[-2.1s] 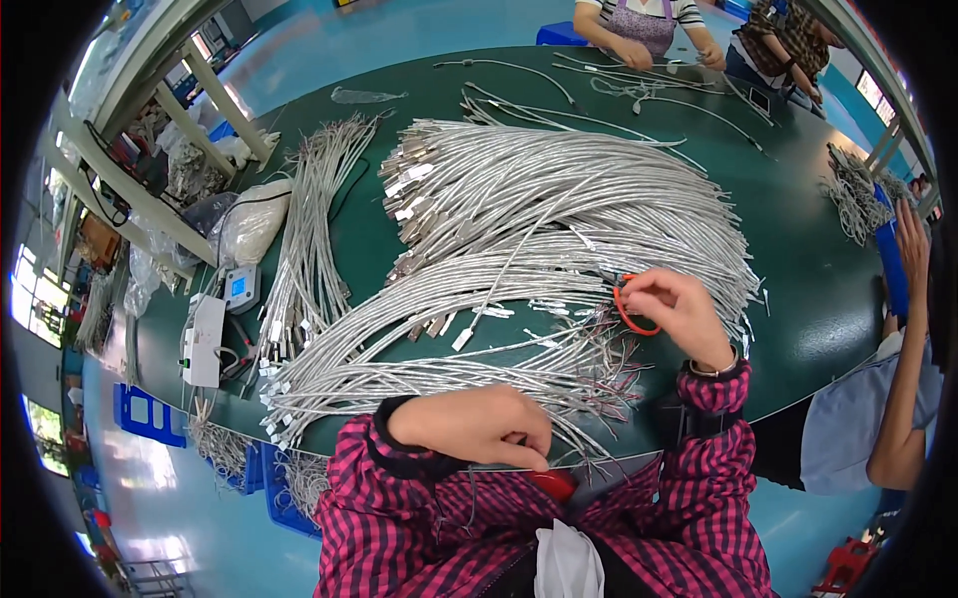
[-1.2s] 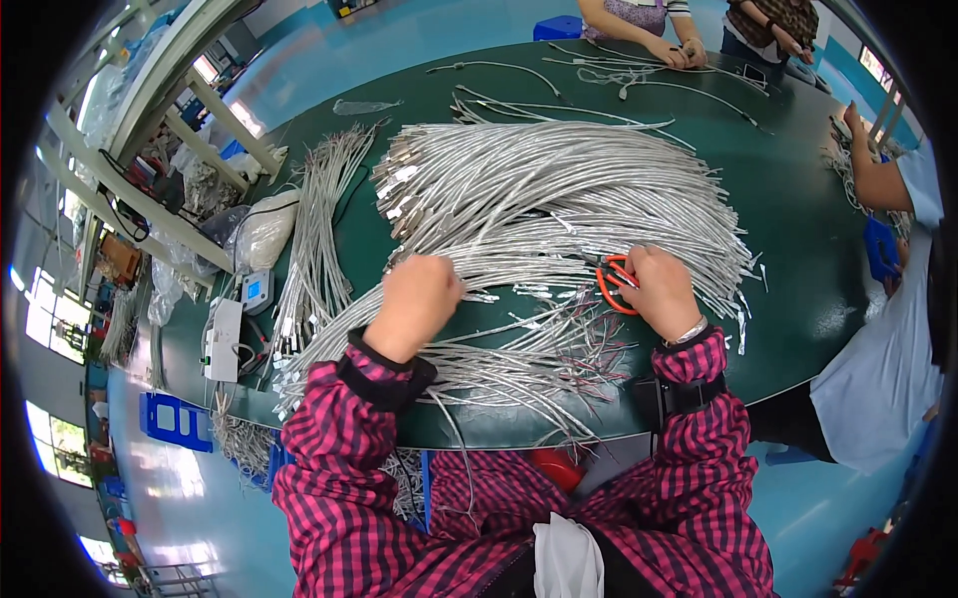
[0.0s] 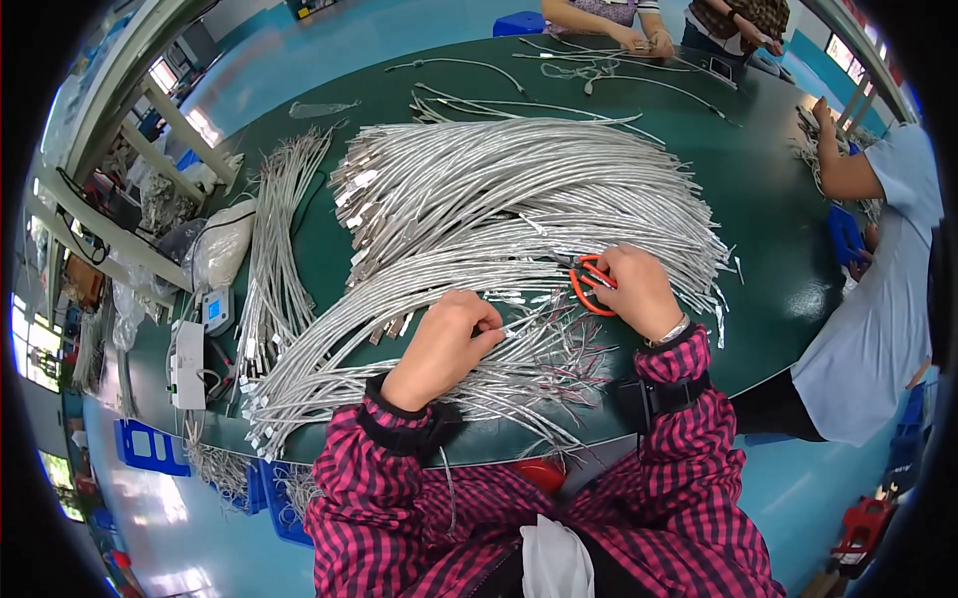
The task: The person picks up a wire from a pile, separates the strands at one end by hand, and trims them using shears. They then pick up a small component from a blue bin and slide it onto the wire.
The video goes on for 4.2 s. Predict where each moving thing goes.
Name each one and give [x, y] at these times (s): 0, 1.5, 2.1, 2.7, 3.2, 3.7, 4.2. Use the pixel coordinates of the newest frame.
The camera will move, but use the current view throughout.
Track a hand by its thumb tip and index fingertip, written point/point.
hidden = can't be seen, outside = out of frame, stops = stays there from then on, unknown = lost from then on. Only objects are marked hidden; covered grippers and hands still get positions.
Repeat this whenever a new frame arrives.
left hand: [500, 334]/[494, 329] [472, 311]/[477, 306] [482, 319]/[491, 313] [480, 317]/[482, 312] [473, 297]/[474, 294] [469, 299]/[475, 293] [467, 317]/[466, 316]
right hand: [602, 289]/[608, 271] [507, 307]/[494, 311] [502, 328]/[491, 336] [500, 329]/[494, 330] [497, 333]/[496, 333] [502, 327]/[497, 329] [487, 326]/[483, 329]

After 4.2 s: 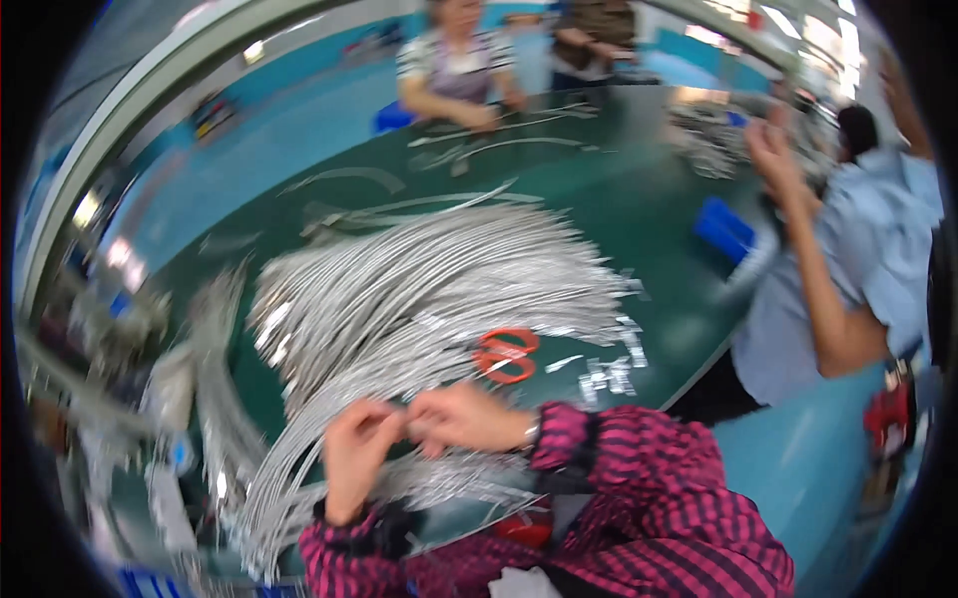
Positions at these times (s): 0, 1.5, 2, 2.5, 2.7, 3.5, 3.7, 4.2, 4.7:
silver braided cable: [404, 423] [433, 429] [435, 428] hidden hidden hidden hidden hidden [374, 403]
left hand: [401, 418]/[400, 417] [423, 435]/[431, 432] [428, 436]/[432, 432] [431, 437]/[433, 433] [430, 437]/[433, 433] [428, 436]/[429, 430] [430, 436]/[431, 430] [416, 440]/[419, 437] [370, 404]/[369, 397]
right hand: [421, 421]/[419, 424] [474, 347]/[470, 355] [471, 345]/[471, 353] [466, 344]/[466, 352] [464, 344]/[465, 352] [459, 346]/[462, 355] [461, 345]/[463, 354] [463, 347]/[463, 351] [549, 313]/[553, 307]

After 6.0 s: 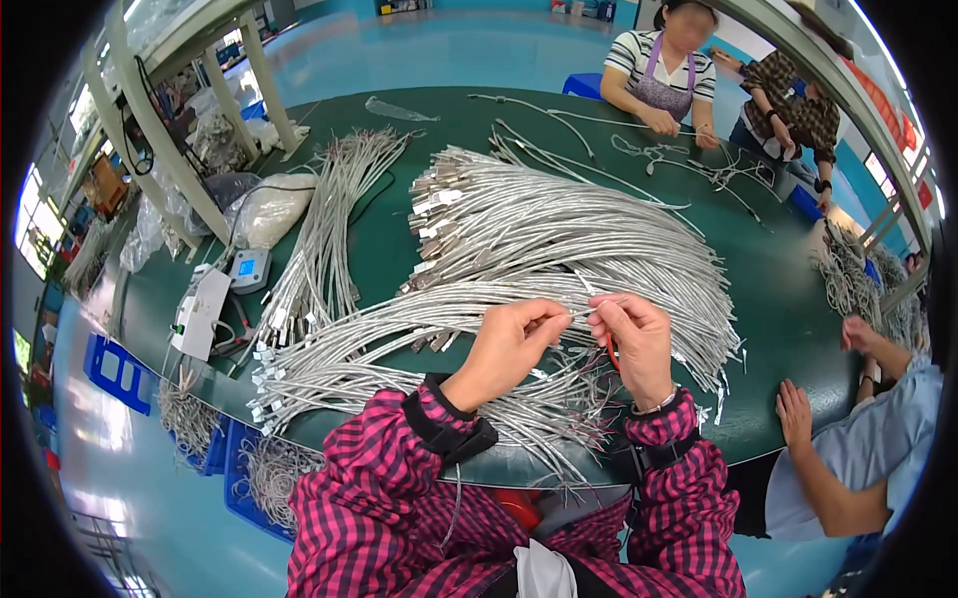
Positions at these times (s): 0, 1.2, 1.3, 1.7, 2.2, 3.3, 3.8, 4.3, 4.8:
silver braided cable: [566, 323] [563, 336] [563, 337] [565, 335] [549, 345] [523, 369] [503, 374] [516, 373] [527, 356]
right hand: [605, 305]/[594, 302] [592, 308]/[579, 312] [591, 308]/[578, 313] [592, 307]/[576, 310] [568, 320]/[555, 318] [544, 339]/[538, 344] [538, 339]/[530, 343] [539, 337]/[535, 341] [560, 329]/[561, 317]

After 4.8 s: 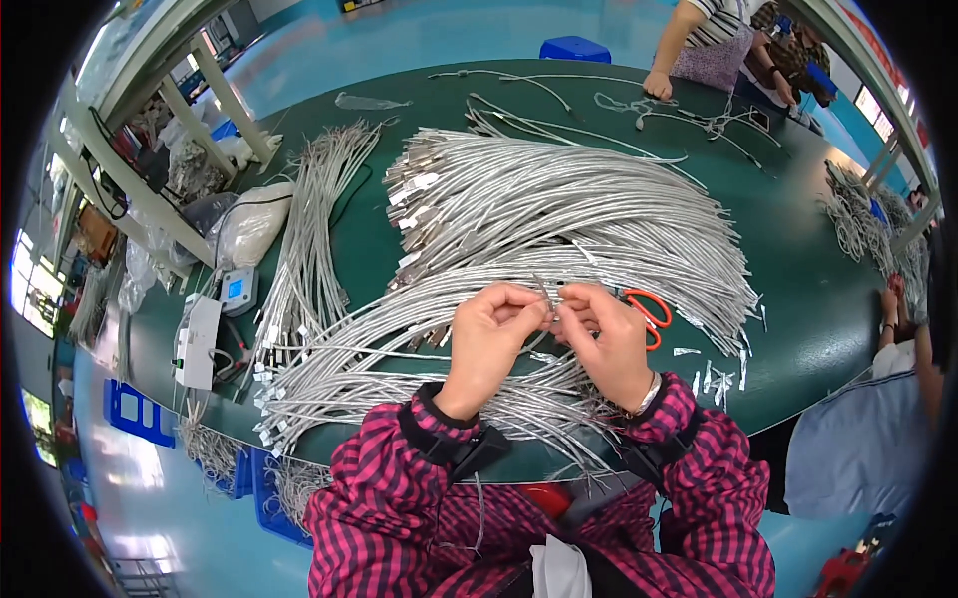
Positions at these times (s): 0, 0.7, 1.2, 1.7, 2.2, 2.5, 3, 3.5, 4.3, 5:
right hand: [566, 309]/[566, 296] [568, 307]/[566, 306] [553, 319]/[561, 316] [574, 310]/[571, 307] [572, 311]/[565, 307] [573, 307]/[563, 307] [575, 309]/[566, 311] stops

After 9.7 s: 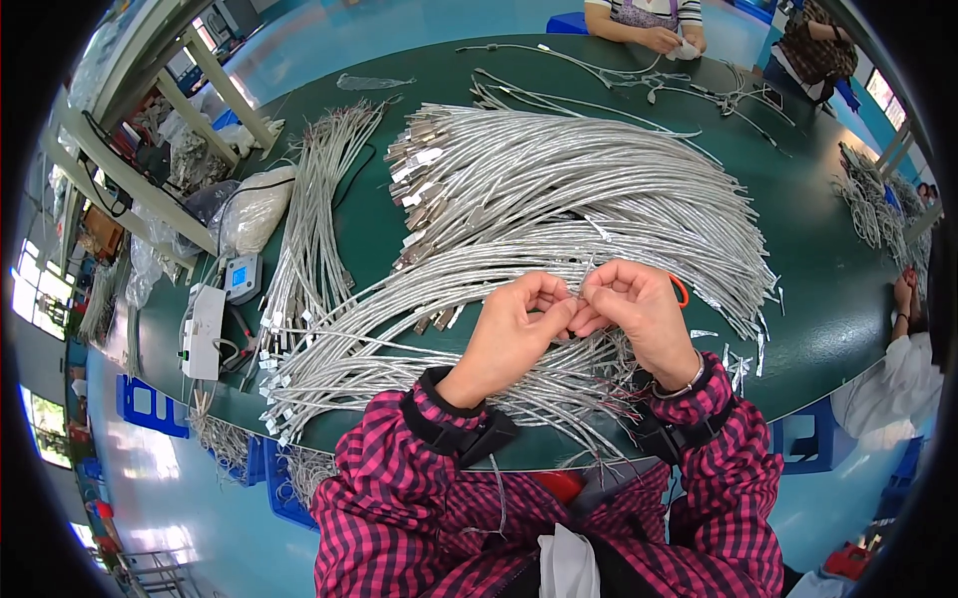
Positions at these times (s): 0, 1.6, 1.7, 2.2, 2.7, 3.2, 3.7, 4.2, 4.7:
silver braided cable: [563, 341] [560, 324] [562, 325] [570, 327] [576, 326] [575, 325] [561, 332] [551, 346] [567, 346]
left hand: [573, 303]/[571, 301] [562, 299]/[560, 294] [561, 299]/[560, 294] [562, 297]/[559, 295] [571, 304]/[569, 300] [568, 303]/[562, 300] [557, 300]/[557, 292] [553, 324]/[554, 327] [554, 308]/[553, 315]
right hand: [594, 290]/[587, 292] [592, 286]/[582, 286] [594, 284]/[585, 284] [590, 290]/[583, 290] [591, 293]/[586, 293] [596, 285]/[587, 285] [581, 313]/[578, 309] [578, 321]/[580, 312] [573, 321]/[574, 314]

